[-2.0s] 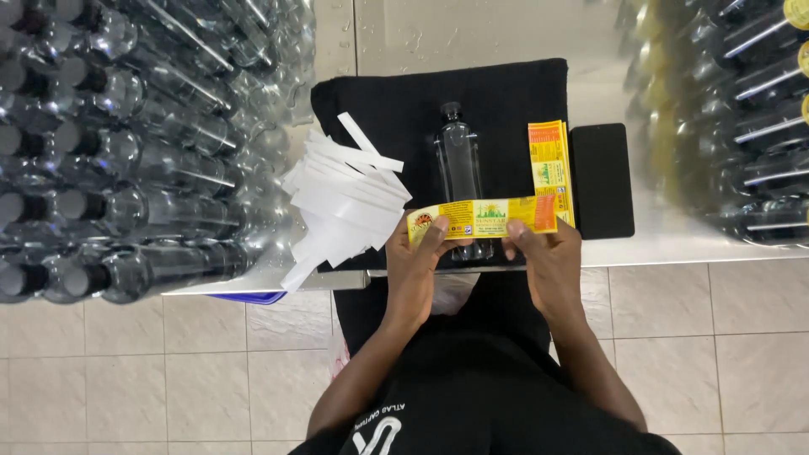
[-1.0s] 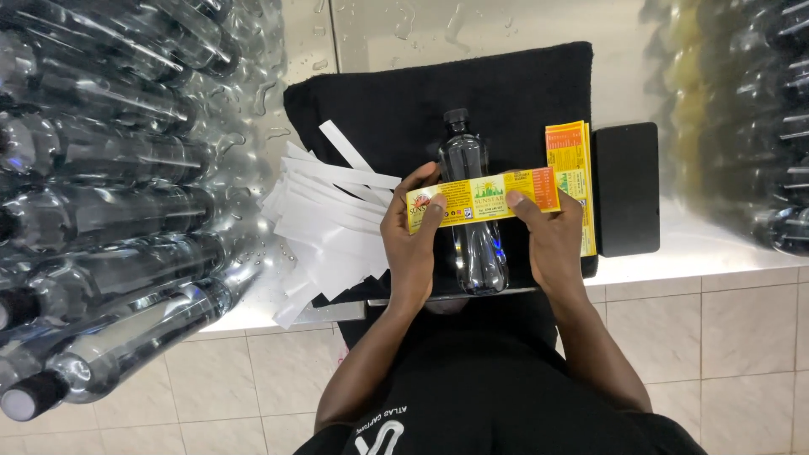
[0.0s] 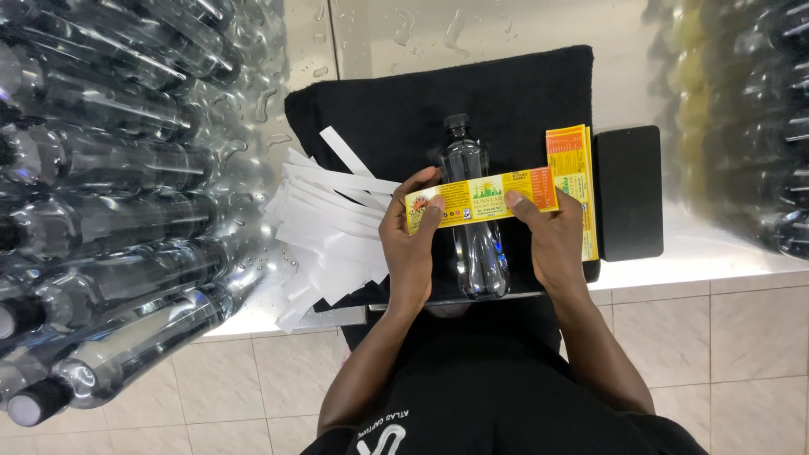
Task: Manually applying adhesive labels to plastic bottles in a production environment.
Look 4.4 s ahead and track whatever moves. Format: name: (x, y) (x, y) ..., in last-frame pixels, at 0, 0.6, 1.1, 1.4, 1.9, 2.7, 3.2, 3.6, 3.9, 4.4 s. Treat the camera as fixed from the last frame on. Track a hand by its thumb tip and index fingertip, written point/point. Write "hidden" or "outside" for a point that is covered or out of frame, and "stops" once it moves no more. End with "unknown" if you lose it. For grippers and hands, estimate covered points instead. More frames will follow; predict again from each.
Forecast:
clear plastic bottle with black cap: (471, 205) (471, 205) (471, 204) (476, 205) (533, 265) (520, 263) (480, 269) (493, 283) (488, 272) (486, 283)
yellow adhesive label: (480, 198) (481, 198) (479, 198) (484, 198) (548, 301) (529, 314) (510, 308) (521, 336) (503, 296) (500, 312)
left hand: (444, 203)/(430, 175) (444, 201)/(431, 173) (452, 199)/(443, 202) (461, 206)/(452, 198) (526, 323)/(499, 282) (492, 346)/(492, 312) (436, 330)/(450, 244) (511, 420)/(466, 248) (533, 318)/(456, 222) (550, 371)/(484, 238)
right hand: (509, 191)/(511, 188) (511, 188)/(515, 187) (492, 199)/(508, 190) (501, 196)/(510, 197) (541, 345)/(501, 274) (494, 316)/(513, 262) (487, 314)/(531, 271) (482, 335)/(504, 280) (505, 352)/(501, 275) (505, 354)/(499, 288)

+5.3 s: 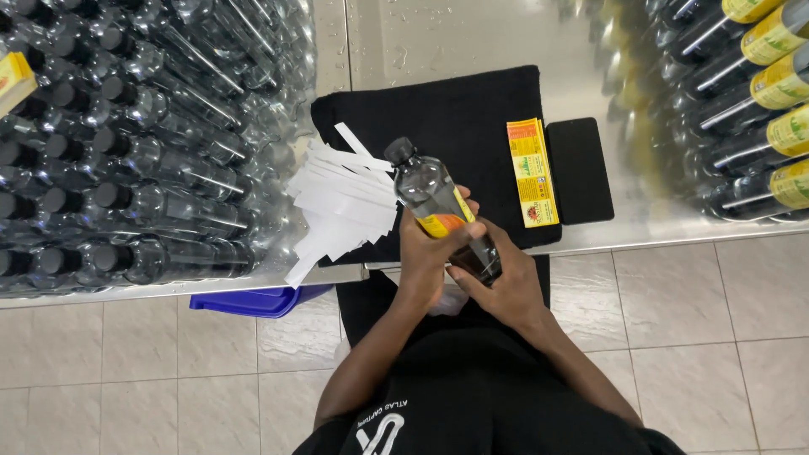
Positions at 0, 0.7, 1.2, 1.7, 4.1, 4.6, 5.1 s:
clear plastic bottle with black cap: (444, 212) (448, 214) (456, 212) (478, 212) hidden hidden hidden
yellow adhesive label: (444, 222) (451, 215) (460, 218) (489, 223) hidden hidden hidden
left hand: (484, 229)/(447, 186) (492, 221)/(454, 179) (504, 238)/(461, 190) (518, 242)/(462, 187) (369, 332)/(394, 363) unknown
right hand: (447, 270)/(474, 222) (455, 259)/(489, 217) (463, 264)/(501, 220) (478, 242)/(508, 206) (537, 36)/(543, 46) (516, 203)/(522, 176) (528, 207)/(526, 192)

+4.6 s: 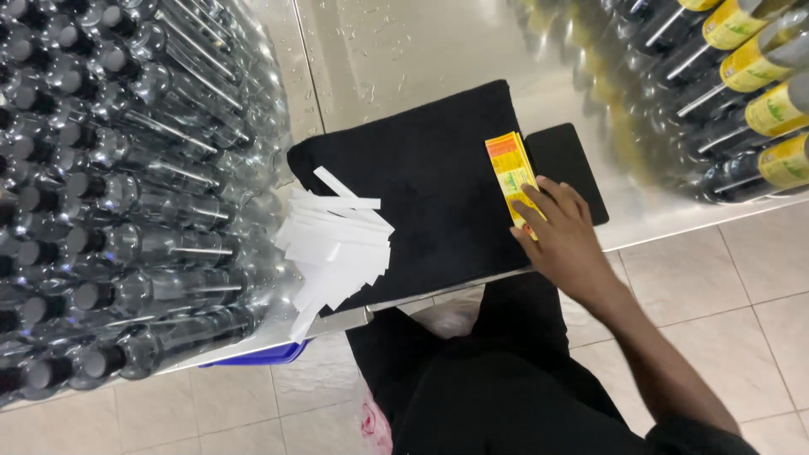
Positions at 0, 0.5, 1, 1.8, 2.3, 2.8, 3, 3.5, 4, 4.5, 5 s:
clear plastic bottle with black cap: hidden hidden hidden (219, 116) (427, 200) (429, 210) stops
yellow adhesive label: (514, 181) (511, 195) (356, 287) (360, 298) (421, 342) (431, 297) (431, 282) (480, 244) (491, 246) (510, 256) (503, 269)
white label backing strip: hidden hidden (343, 298) (337, 310) (406, 353) (425, 306) (425, 291) (480, 254) (494, 254) (511, 262) (508, 282)
right hand: (512, 231)/(514, 204) (525, 235)/(520, 221) (371, 279)/(364, 274) (204, 121)/(242, 80) (410, 197)/(439, 194) (409, 209)/(436, 190) (438, 204)/(455, 174) (478, 268)/(473, 233) (486, 270)/(484, 241) (534, 239)/(526, 240) (608, 265)/(591, 265)

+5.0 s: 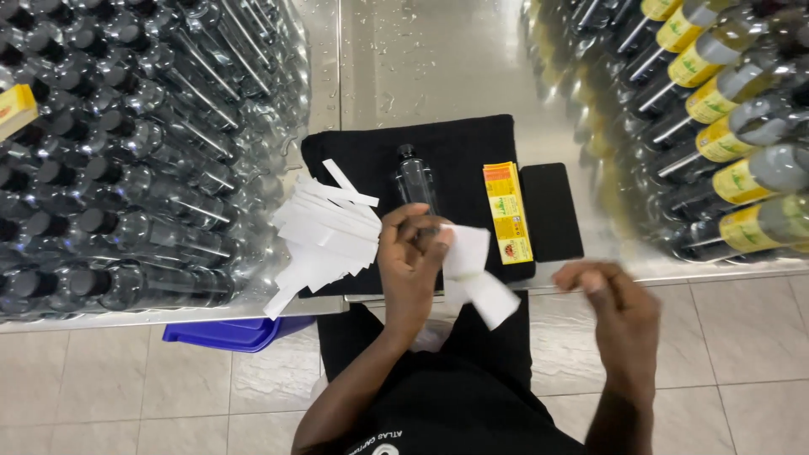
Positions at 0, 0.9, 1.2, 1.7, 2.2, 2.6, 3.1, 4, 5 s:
yellow adhesive label: (478, 273) (544, 272) (506, 269) (489, 257) (456, 266) (523, 253) (400, 246) (363, 264) (393, 218)
white label backing strip: (478, 273) (545, 273) (518, 257) (481, 275) (443, 269) (324, 213) (327, 211) hidden hidden
left hand: (447, 236)/(426, 210) (520, 343)/(522, 292) (477, 291)/(484, 273) (466, 270)/(474, 258) (422, 253)/(429, 252) (262, 208)/(268, 203) (373, 241)/(397, 232) (338, 257)/(333, 248) (368, 220)/(374, 216)
right hand: (571, 281)/(556, 280) (537, 316)/(533, 307) (500, 302)/(497, 287) (481, 283)/(483, 273) (471, 281)/(465, 267) (578, 258)/(582, 248) (435, 292)/(419, 289) (410, 217)/(437, 175) (426, 244)/(441, 202)

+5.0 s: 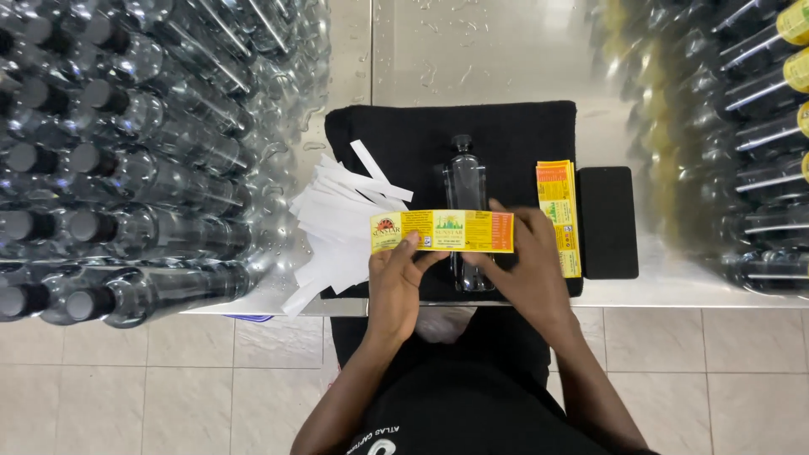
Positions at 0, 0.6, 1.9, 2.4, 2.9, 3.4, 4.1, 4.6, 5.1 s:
clear plastic bottle with black cap: (469, 209) (469, 209) (469, 209) (469, 209) (469, 209) (468, 213) (543, 251) (559, 237) (531, 266)
yellow adhesive label: (442, 231) (477, 226) (478, 199) (477, 198) (476, 198) (477, 199) (545, 273) (557, 268) (524, 305)
left hand: (415, 234)/(418, 225) (449, 224)/(446, 218) (447, 194)/(441, 171) (448, 193)/(441, 171) (447, 193)/(441, 171) (452, 197)/(447, 183) (526, 288)/(502, 260) (541, 306)/(543, 295) (490, 309)/(500, 271)
right hand: (474, 259)/(493, 210) (497, 219)/(501, 218) (494, 195)/(498, 192) (493, 193)/(497, 192) (489, 193)/(497, 192) (482, 201)/(493, 188) (507, 301)/(514, 242) (503, 276)/(530, 248) (502, 268)/(532, 244)

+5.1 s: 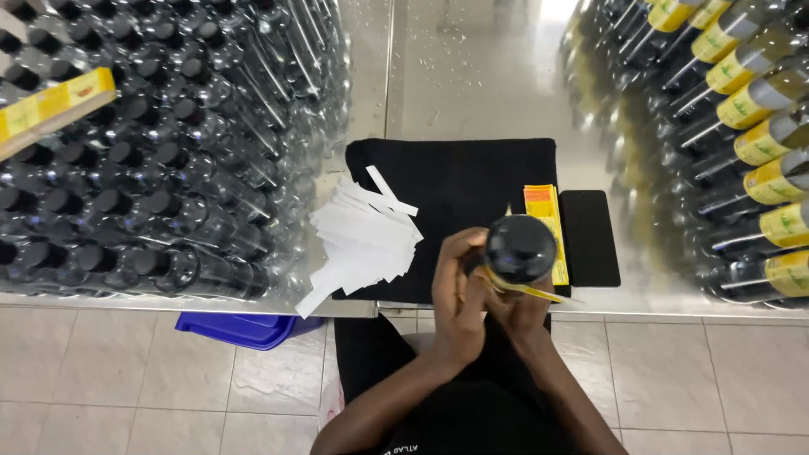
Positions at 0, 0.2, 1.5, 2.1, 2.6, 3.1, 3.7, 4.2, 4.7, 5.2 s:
clear plastic bottle with black cap: (517, 257) (480, 262) (530, 271) (521, 270) (514, 279) (511, 305) (519, 345) (527, 362) (527, 376) (519, 369)
yellow adhesive label: (512, 287) (494, 298) (542, 286) (530, 285) (521, 290) (516, 317) (520, 350) (527, 364) (529, 375) (524, 370)
left hand: (479, 267)/(487, 241) (464, 269)/(476, 245) (550, 278)/(488, 200) (568, 271)/(516, 202) (556, 277)/(522, 234) (554, 312)/(525, 258) (577, 383)/(524, 305) (604, 420)/(551, 338) (587, 406)/(546, 332) (561, 386)/(532, 322)
right hand: (496, 269)/(520, 247) (473, 282)/(520, 250) (526, 340)/(518, 282) (520, 332)/(520, 293) (506, 338)/(528, 298) (499, 355)/(537, 309) (505, 385)/(553, 346) (507, 390)/(567, 362) (520, 390)/(578, 376) (517, 384)/(573, 373)

